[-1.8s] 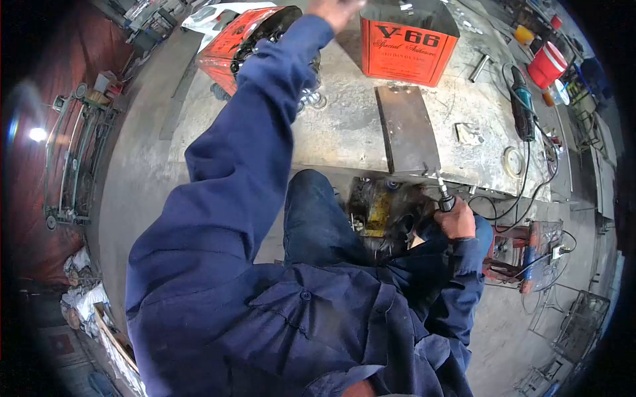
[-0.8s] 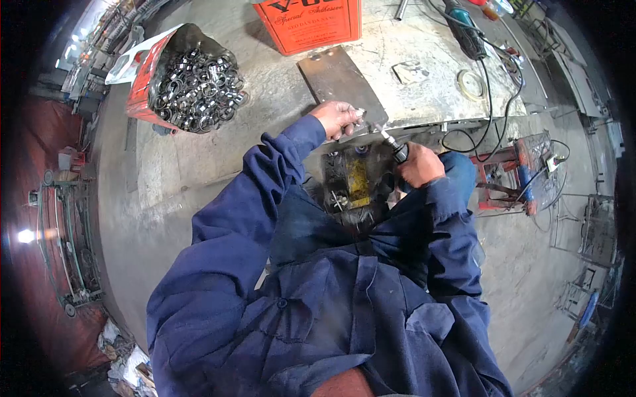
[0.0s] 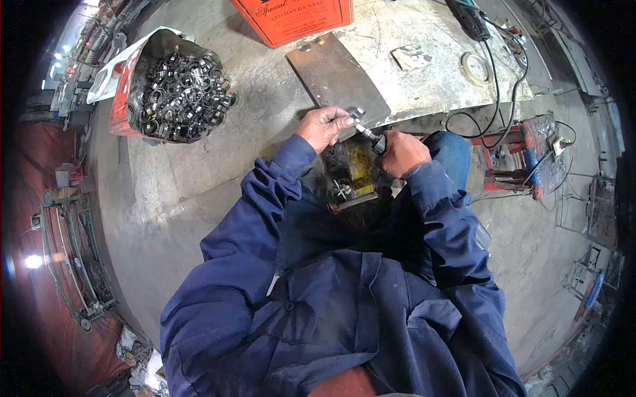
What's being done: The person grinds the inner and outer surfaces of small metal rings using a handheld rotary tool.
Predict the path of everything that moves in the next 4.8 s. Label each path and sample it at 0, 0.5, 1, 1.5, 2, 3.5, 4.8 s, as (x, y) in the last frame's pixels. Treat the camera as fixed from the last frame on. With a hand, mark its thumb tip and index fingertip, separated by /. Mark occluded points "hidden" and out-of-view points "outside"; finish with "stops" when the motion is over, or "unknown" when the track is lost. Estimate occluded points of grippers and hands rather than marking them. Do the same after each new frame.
handheld rotary grinder: (378, 142) (379, 141) (377, 142) (376, 141) (415, 149) (409, 149) (392, 137)
left hand: (351, 121)/(351, 124) (350, 125)/(348, 125) (348, 125)/(347, 126) (347, 126)/(346, 127) (344, 122)/(345, 119) (363, 111)/(355, 113) (362, 110)/(356, 116)
right hand: (384, 157)/(389, 145) (384, 155)/(390, 146) (386, 155)/(388, 148) (381, 157)/(387, 146) (413, 170)/(418, 149) (409, 169)/(417, 153) (398, 153)/(402, 144)

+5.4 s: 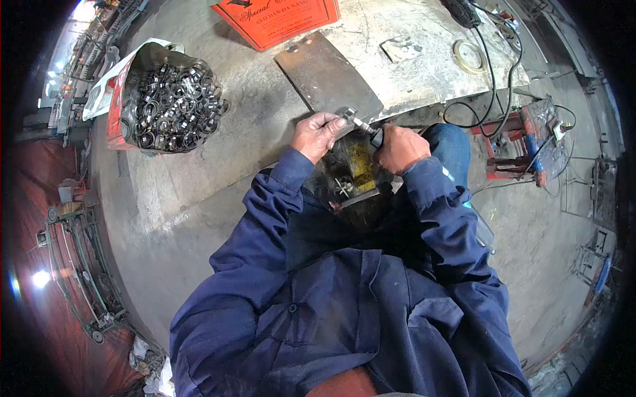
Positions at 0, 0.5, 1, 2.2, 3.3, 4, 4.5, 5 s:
handheld rotary grinder: (376, 135) (396, 140) (385, 139) (371, 136) (415, 130) (420, 62) (423, 64) (437, 104)
left hand: (345, 122)/(344, 124) (340, 115)/(340, 118) (346, 112)/(343, 119) (341, 117)/(341, 120) outside (279, 192)/(280, 192) (269, 87)/(260, 81) (303, 56)/(286, 51)
right hand: (383, 151)/(389, 142) (400, 157)/(405, 148) (390, 154)/(395, 142) (379, 150)/(384, 139) (409, 149)/(419, 136) (415, 76)/(424, 76) (416, 80)/(425, 83) (432, 123)/(441, 110)

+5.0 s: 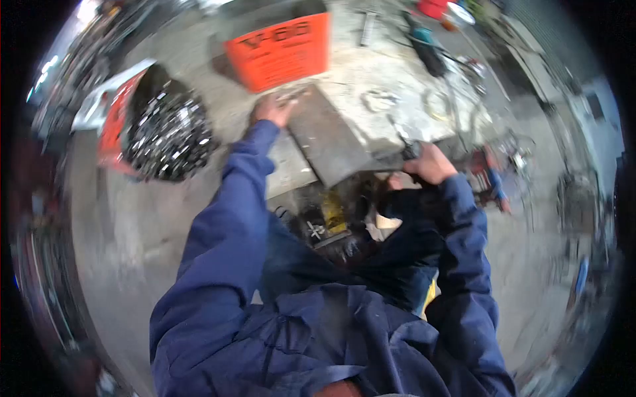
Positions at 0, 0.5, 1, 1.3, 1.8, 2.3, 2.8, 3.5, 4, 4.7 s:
handheld rotary grinder: (410, 149) (396, 165) (399, 173) (400, 173) (400, 179) (396, 182) (393, 184) (386, 186) (370, 179) (360, 183)
small metal ring: hidden hidden hidden (235, 146) (337, 151) (340, 151) (338, 156) (346, 158) (346, 155) (339, 162)
left hand: (294, 103)/(278, 96) (210, 173)/(199, 168) (191, 157)/(184, 158) (236, 149)/(226, 149) (333, 153)/(330, 146) (344, 154)/(335, 156) (342, 148)/(335, 155) (348, 154)/(340, 159) (344, 157)/(340, 163) (336, 168)/(335, 169)
right hand: (406, 165)/(414, 154) (391, 180)/(397, 171) (395, 190)/(400, 173) (396, 187)/(401, 173) (398, 192)/(406, 182) (396, 194)/(401, 187) (395, 196)/(399, 188) (390, 201)/(394, 192) (377, 192)/(380, 183) (371, 195)/(374, 187)

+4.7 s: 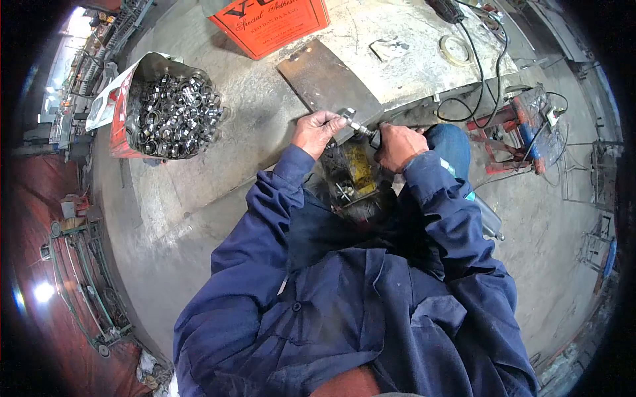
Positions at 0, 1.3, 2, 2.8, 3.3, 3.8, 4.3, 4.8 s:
handheld rotary grinder: (374, 137) (374, 132) (372, 137) (413, 135) (414, 134) (414, 139) (391, 135) (378, 135)
small metal ring: hidden hidden hidden hidden (224, 114) (350, 113) (357, 111) (351, 117)
left hand: (343, 122)/(343, 123) (340, 121)/(339, 124) (340, 120)/(341, 123) outside (232, 117)/(226, 119) (354, 101)/(349, 111) (360, 107)/(353, 118) (348, 122)/(346, 127)
right hand: (386, 149)/(390, 140) (382, 148)/(390, 139) (382, 151)/(388, 141) (409, 153)/(420, 139) (411, 150)/(419, 131) (415, 155)/(424, 145) (400, 151)/(403, 139) (390, 144)/(391, 140)

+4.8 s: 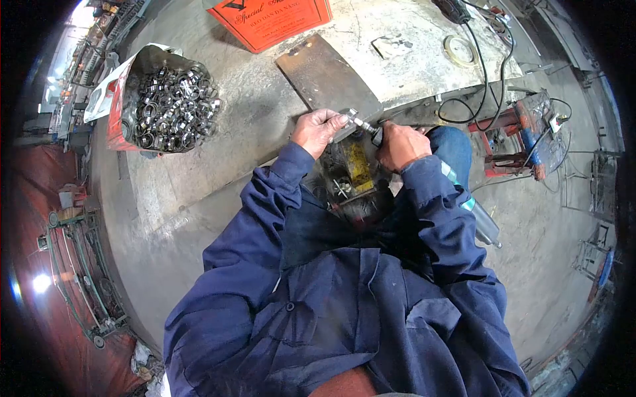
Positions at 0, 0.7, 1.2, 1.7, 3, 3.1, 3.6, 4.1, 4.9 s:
handheld rotary grinder: (377, 134) (376, 135) (373, 139) (375, 135) (377, 132) (374, 137) (379, 131) (375, 134) (403, 138)
right hand: (388, 144)/(390, 139) (386, 146)/(389, 133) (387, 147)/(389, 143) (384, 149)/(389, 138) (386, 146)/(392, 136) (384, 151)/(389, 140) (388, 145)/(391, 137) (384, 151)/(388, 140) (403, 154)/(411, 143)

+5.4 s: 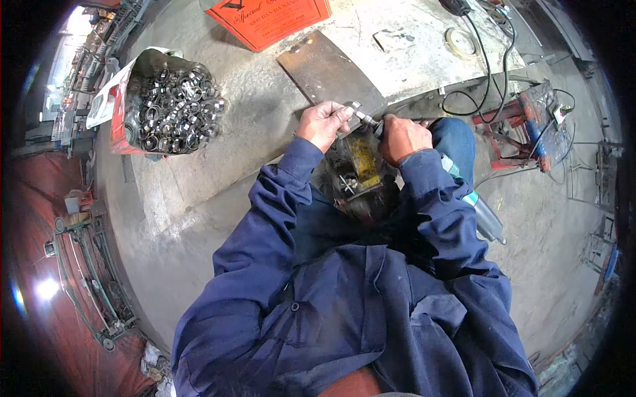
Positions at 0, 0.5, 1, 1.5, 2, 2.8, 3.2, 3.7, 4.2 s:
handheld rotary grinder: (379, 128) (378, 125) (377, 129) (381, 126) (378, 130) (416, 131) (417, 131) (420, 132) (422, 129)
small metal ring: (353, 107) (351, 109) (352, 108) (351, 107) (351, 108) outside hidden hidden hidden
small metal ring: hidden hidden hidden hidden hidden hidden hidden (235, 75) (232, 94)
left hand: (351, 110)/(349, 116) (350, 112)/(348, 119) (350, 115)/(348, 122) (351, 110)/(349, 118) (350, 111)/(347, 118) outside (209, 92)/(202, 96) (241, 73)/(234, 74) (238, 100)/(235, 96)
right hand: (389, 133)/(392, 130) (389, 137)/(392, 130) (390, 138)/(391, 133) (391, 139)/(394, 130) (392, 144)/(392, 137) (418, 146)/(428, 136) (416, 147)/(427, 134) stops

